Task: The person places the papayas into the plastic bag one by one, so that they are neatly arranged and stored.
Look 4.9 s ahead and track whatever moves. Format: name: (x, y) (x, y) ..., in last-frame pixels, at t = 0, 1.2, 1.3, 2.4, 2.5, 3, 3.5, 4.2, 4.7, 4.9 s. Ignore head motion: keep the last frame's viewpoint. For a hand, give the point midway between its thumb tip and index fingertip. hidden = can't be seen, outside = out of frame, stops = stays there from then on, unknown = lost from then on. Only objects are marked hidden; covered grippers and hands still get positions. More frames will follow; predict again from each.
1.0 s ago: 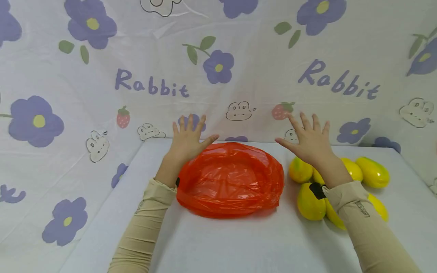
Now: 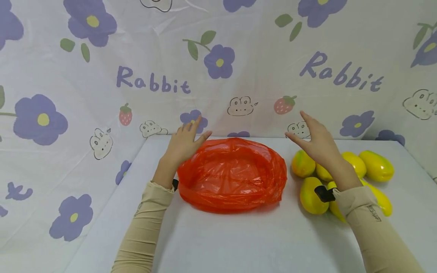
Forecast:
yellow-green papaya: (377, 166) (377, 166) (377, 166) (377, 166) (377, 166) (377, 166) (376, 163) (382, 160) (378, 152) (373, 149)
left hand: (211, 126) (192, 156) (193, 157) stops
right hand: (290, 124) (336, 133) (345, 135) (380, 159) (379, 160) (377, 160) (373, 159) (379, 156) (372, 147) (366, 144)

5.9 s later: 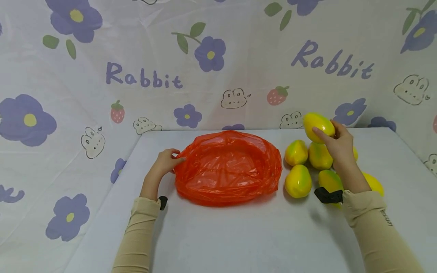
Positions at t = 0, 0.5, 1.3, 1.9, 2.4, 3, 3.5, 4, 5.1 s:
yellow-green papaya: (319, 128) (290, 130) (250, 141) (232, 151) (213, 162) (203, 170) (200, 173) (194, 176) (196, 176)
right hand: (318, 124) (292, 127) (256, 137) (238, 146) (220, 156) (210, 162) (207, 166) (205, 167) (221, 154)

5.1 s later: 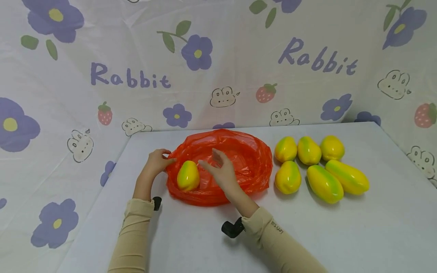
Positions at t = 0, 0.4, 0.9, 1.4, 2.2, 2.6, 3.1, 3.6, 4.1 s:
right hand: (211, 153) (222, 146) (235, 142) (254, 139) (282, 141) (297, 141) (316, 140) (342, 143) (357, 152)

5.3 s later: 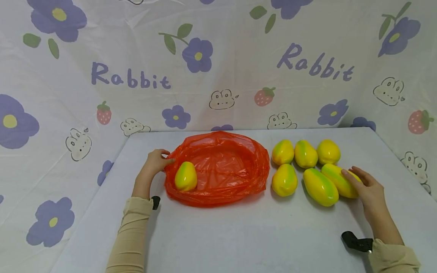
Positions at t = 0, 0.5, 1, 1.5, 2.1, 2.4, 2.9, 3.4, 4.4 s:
yellow-green papaya: (341, 180) (341, 181) (345, 178) (349, 175) (344, 164) (333, 159) (313, 153) (290, 149) (257, 150)

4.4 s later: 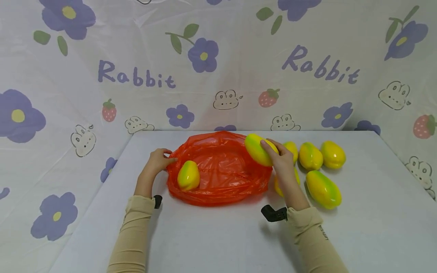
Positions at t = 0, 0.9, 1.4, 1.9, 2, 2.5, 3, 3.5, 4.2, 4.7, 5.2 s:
yellow-green papaya: (262, 150) (240, 155) (230, 160) (223, 165) (222, 165) (216, 169) (212, 172) (210, 174) stops
right hand: (265, 139) (245, 144) (235, 148) (228, 152) (226, 152) (221, 155) (217, 159) (215, 160) (214, 162) (215, 162) (220, 159)

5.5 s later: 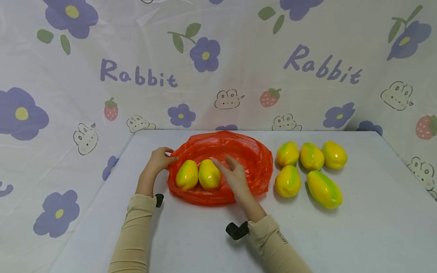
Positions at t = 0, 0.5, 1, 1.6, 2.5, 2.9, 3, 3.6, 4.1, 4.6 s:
right hand: (224, 155) (231, 152) (242, 150) (262, 147) (292, 153) (305, 155) (310, 155) (331, 159) (332, 168) (326, 171)

